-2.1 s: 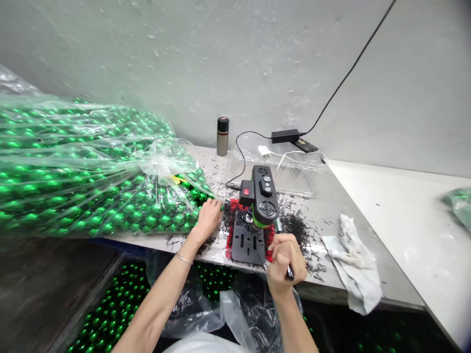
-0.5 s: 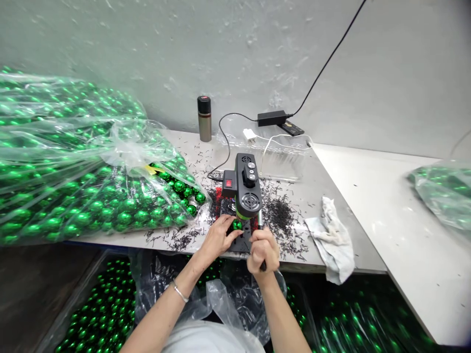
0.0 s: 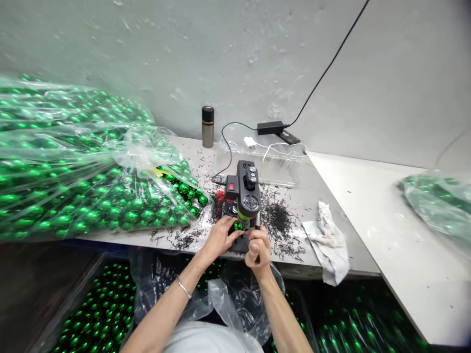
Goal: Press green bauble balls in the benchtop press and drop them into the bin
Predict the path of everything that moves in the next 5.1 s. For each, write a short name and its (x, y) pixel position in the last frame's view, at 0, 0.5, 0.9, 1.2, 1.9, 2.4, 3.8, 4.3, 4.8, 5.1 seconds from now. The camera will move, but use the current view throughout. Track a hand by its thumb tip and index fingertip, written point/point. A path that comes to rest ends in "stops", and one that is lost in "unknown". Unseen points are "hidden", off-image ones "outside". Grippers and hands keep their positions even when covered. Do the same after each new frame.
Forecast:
black press lever handle: (267, 254) (273, 251) (272, 252) (273, 251) (276, 250) (269, 257) stops
green bauble ball: (238, 227) (226, 248) hidden hidden hidden hidden hidden hidden hidden hidden
green bauble ball: hidden hidden hidden (200, 203) (233, 226) (236, 228) (242, 298) stops
green bauble ball: hidden hidden hidden hidden (199, 208) (199, 208) (199, 208) (217, 214) (231, 218) (237, 224)
left hand: (241, 229)/(241, 222) (223, 231)/(220, 215) (210, 199)/(208, 202) (214, 200)/(212, 197) (235, 228)/(235, 219) (236, 231)/(235, 221) (218, 239)/(219, 234) (210, 200)/(206, 200) (232, 224)/(231, 215) (235, 230)/(235, 220)

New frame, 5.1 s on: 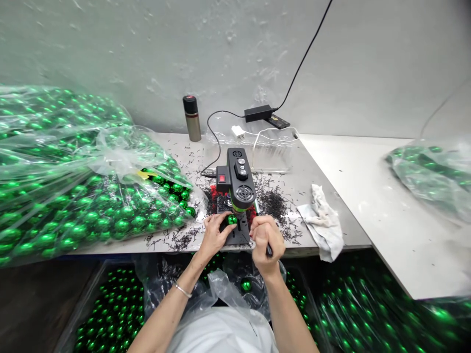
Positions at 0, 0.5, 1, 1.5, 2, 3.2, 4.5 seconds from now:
black press lever handle: (268, 247) (268, 248) (260, 251) (271, 245) (270, 244) (275, 240) (260, 249)
green bauble ball: (232, 220) (235, 218) (234, 218) (232, 223) (218, 282) hidden hidden
green bauble ball: hidden hidden hidden hidden hidden (222, 215) (235, 221)
left hand: (232, 223)/(232, 214) (235, 225)/(234, 216) (237, 224)/(234, 215) (236, 226)/(234, 217) (194, 210)/(194, 207) (224, 215)/(222, 209) (236, 225)/(234, 216)
right hand: (259, 228)/(253, 242) (259, 231)/(254, 245) (258, 240)/(248, 244) (264, 226)/(256, 240) (263, 222)/(254, 238) (264, 217)/(258, 236) (256, 239)/(248, 244)

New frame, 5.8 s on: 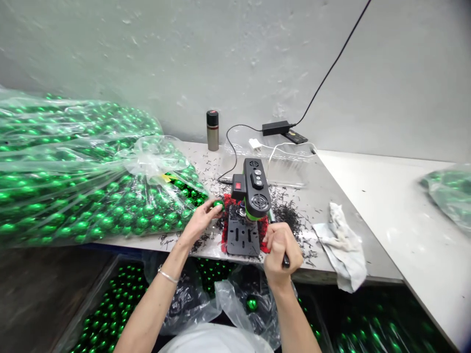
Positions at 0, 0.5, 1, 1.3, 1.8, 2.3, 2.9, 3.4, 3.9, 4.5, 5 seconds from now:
black press lever handle: (285, 258) (288, 254) (277, 263) (271, 264) (285, 258) (280, 259) (281, 259) (281, 259) (281, 260) (270, 263) (282, 259)
green bauble ball: (218, 205) (242, 226) (246, 229) (245, 229) (242, 230) (239, 253) hidden hidden hidden hidden hidden
green bauble ball: hidden hidden hidden hidden hidden hidden (222, 213) (228, 223) (244, 230) stops
left hand: (223, 205)/(222, 200) (243, 232)/(242, 220) (246, 235)/(245, 225) (247, 235)/(245, 225) (246, 237)/(245, 226) (207, 206)/(208, 201) (223, 211)/(223, 205) (231, 221)/(229, 212) (246, 234)/(244, 223) stops
right hand: (276, 233)/(268, 250) (278, 228)/(268, 243) (270, 243)/(263, 255) (268, 251)/(259, 256) (276, 237)/(268, 252) (274, 236)/(266, 254) (274, 235)/(267, 253) (272, 235)/(266, 253) (273, 236)/(266, 253) (269, 251)/(258, 255) (275, 238)/(267, 250)

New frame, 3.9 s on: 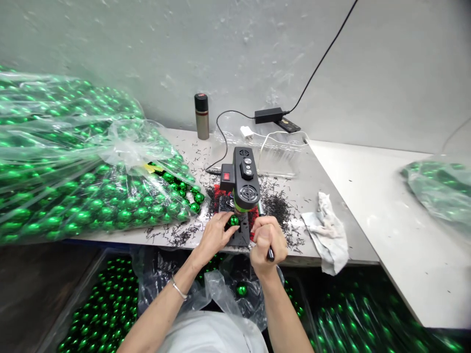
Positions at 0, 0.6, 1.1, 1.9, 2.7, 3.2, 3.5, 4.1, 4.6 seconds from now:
black press lever handle: (269, 251) (259, 253) (270, 250) stops
green bauble ball: hidden hidden hidden (205, 195) (213, 206) (204, 177) (200, 211) stops
green bauble ball: hidden hidden hidden hidden (197, 243) (197, 243) (206, 232) (228, 217) (232, 221)
left hand: (236, 225)/(235, 214) (239, 226)/(236, 215) (237, 227)/(236, 216) (208, 199)/(206, 192) (215, 203)/(216, 198) (210, 179)/(206, 170) (208, 230)/(211, 218) (231, 220)/(230, 210) (235, 225)/(235, 215)
right hand: (261, 228)/(254, 244) (258, 242)/(247, 246) (264, 229)/(255, 242) stops

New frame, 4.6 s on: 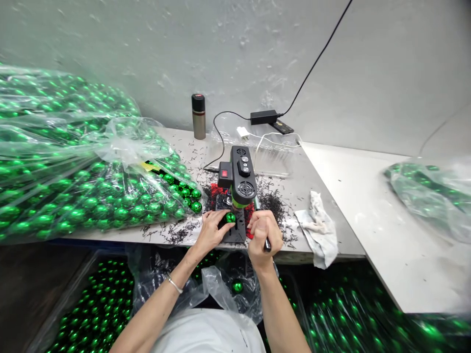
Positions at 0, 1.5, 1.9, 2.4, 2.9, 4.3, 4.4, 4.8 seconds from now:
black press lever handle: (266, 242) (256, 248) (255, 246) (274, 235) (266, 241) (257, 248) stops
green bauble ball: (197, 207) (197, 207) (197, 207) (197, 207) hidden (232, 219) stops
green bauble ball: (230, 218) (231, 218) (231, 218) (222, 235) hidden hidden hidden hidden
left hand: (232, 222)/(232, 213) (234, 223)/(234, 213) (235, 223)/(234, 213) (225, 238)/(228, 225) (207, 206)/(201, 208) (235, 224)/(233, 213) stops
right hand: (260, 221)/(251, 237) (254, 233)/(245, 241) (252, 234)/(245, 240) (265, 213)/(255, 228) (262, 220)/(252, 234) (253, 234)/(245, 242) stops

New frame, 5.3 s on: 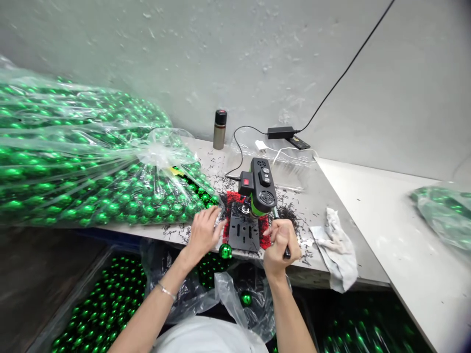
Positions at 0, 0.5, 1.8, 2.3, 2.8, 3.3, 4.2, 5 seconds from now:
black press lever handle: (286, 250) (284, 251) (290, 249) (287, 252) (283, 254) (273, 257) (296, 245) (285, 251)
green bauble ball: hidden (218, 207) (242, 225) (246, 228) (245, 228) (246, 228) (242, 234) hidden
left hand: (222, 223)/(222, 211) (227, 210)/(223, 202) (244, 228)/(244, 219) (247, 231)/(247, 222) (245, 231)/(246, 221) (246, 232)/(246, 221) (241, 240)/(243, 227) (219, 202)/(222, 201)
right hand: (283, 227)/(270, 241) (280, 231)/(269, 245) (281, 225)/(274, 242) (278, 230)/(272, 244) (277, 235)/(269, 246) (272, 243)/(261, 250) (284, 223)/(277, 239) (278, 229)/(270, 243)

